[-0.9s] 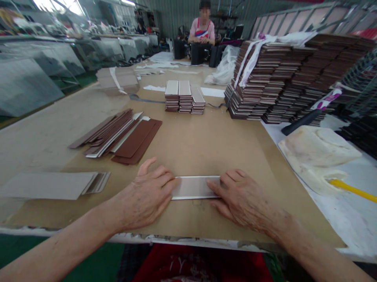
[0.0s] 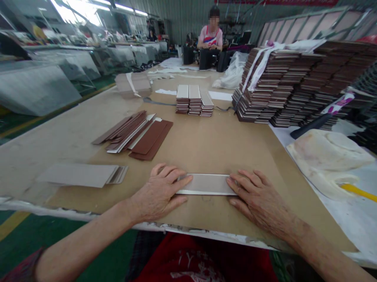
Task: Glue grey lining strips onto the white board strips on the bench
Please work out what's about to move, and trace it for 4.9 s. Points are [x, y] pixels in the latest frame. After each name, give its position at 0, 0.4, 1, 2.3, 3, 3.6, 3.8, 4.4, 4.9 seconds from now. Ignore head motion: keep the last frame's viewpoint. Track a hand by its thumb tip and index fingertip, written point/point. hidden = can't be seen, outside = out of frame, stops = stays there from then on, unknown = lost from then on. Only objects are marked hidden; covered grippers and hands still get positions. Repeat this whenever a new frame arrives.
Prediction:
grey lining strip: [207, 184] [199, 183] [199, 182] [198, 182] stops
white board strip with brown edge: [207, 186] [200, 185] stops
left hand: [183, 198]/[192, 180] [177, 193]/[180, 170] stops
right hand: [234, 199]/[228, 183] [196, 196]/[190, 181] [190, 192]/[186, 177] [190, 180]/[183, 178] [189, 176]/[183, 176] [187, 181]/[182, 179] [193, 181]/[186, 178] [192, 188]/[187, 183] [193, 185]/[186, 182]

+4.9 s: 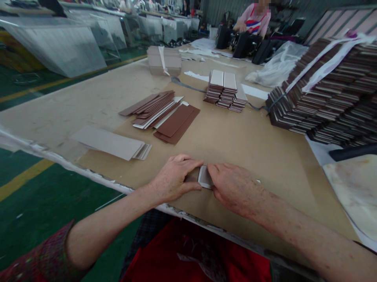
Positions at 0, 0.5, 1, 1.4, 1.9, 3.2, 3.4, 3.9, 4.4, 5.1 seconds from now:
grey lining strip: [223, 181] [224, 182] [225, 182] [226, 181] [231, 180] [233, 182] [234, 182] [234, 183] [233, 183] [236, 185]
white board strip with brown edge: [224, 183] [225, 184] [226, 184] [228, 184] [231, 185] [232, 185] [233, 185] [233, 185] [233, 185] [235, 188]
right hand: [220, 182]/[211, 177] [216, 184]/[208, 161] [215, 185]/[210, 159] [219, 185]/[213, 179] [223, 181]/[218, 183] [220, 189]/[213, 182] [221, 189]/[213, 182] [220, 191]/[212, 182] [218, 194]/[211, 183] [221, 195]/[213, 184]

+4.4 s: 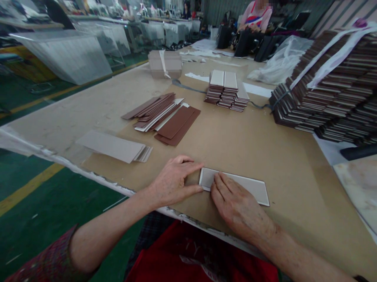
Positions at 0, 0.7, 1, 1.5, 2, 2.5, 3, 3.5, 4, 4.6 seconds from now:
grey lining strip: [234, 185] [237, 187] [238, 188] [242, 187] [242, 186] [241, 187] [240, 188] [241, 190] stops
white board strip with brown edge: [234, 187] [236, 190] [237, 191] [240, 189] [239, 189] [238, 190] [238, 190] [239, 191] stops
left hand: [200, 188]/[204, 164] [201, 188]/[206, 169] [202, 189]/[206, 167] [201, 166]/[202, 165] [206, 172]/[205, 162] stops
right hand: [219, 197]/[211, 185] [221, 197]/[213, 186] [222, 198]/[214, 186] [229, 196]/[220, 185] [229, 195]/[221, 185] [229, 199]/[221, 188] [228, 200]/[218, 190] [227, 202]/[218, 191] [225, 204]/[215, 192] [227, 205]/[217, 193]

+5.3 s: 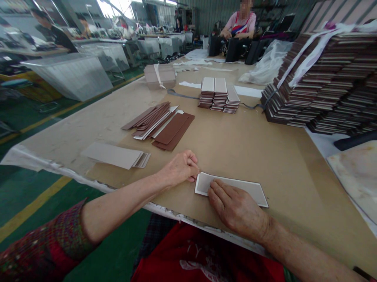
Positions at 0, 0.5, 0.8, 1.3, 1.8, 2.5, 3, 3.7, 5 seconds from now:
grey lining strip: [231, 189] [230, 189] [230, 189] [229, 189] [225, 189] [223, 189] [223, 188] [226, 186] [233, 205]
white board strip with brown edge: [231, 190] [230, 190] [230, 190] [229, 190] [225, 190] [223, 190] [223, 189] [226, 187] [233, 205]
left hand: [198, 173]/[196, 163] [194, 171]/[196, 165] [194, 171]/[195, 165] [193, 171]/[192, 169] [202, 191]/[203, 190] [202, 192]/[205, 191] [201, 191]/[204, 191] [193, 190]/[200, 189] [230, 170]/[237, 166]
right hand: [216, 201]/[209, 192] [214, 202]/[210, 198] [214, 202]/[209, 198] [213, 206]/[209, 198] [218, 204]/[211, 193] [260, 207]/[249, 191] [253, 205]/[246, 185] [253, 202]/[247, 181] [261, 158]/[238, 161]

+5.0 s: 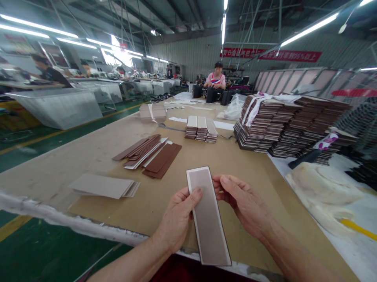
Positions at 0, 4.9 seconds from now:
left hand: [204, 187]/[210, 185] [177, 193]/[181, 196]
right hand: [221, 177]/[211, 181] [214, 199]/[211, 198]

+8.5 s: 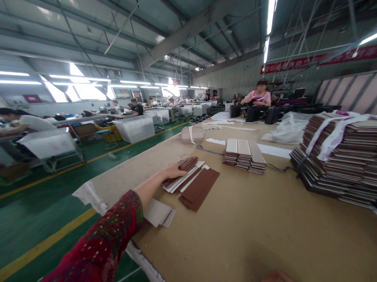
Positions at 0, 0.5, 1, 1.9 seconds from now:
bunch of brown-backed board strips: [183, 167] [181, 163] [205, 179] outside
left hand: [188, 172]/[181, 170] [183, 168]/[179, 168] [207, 178]/[205, 170] outside

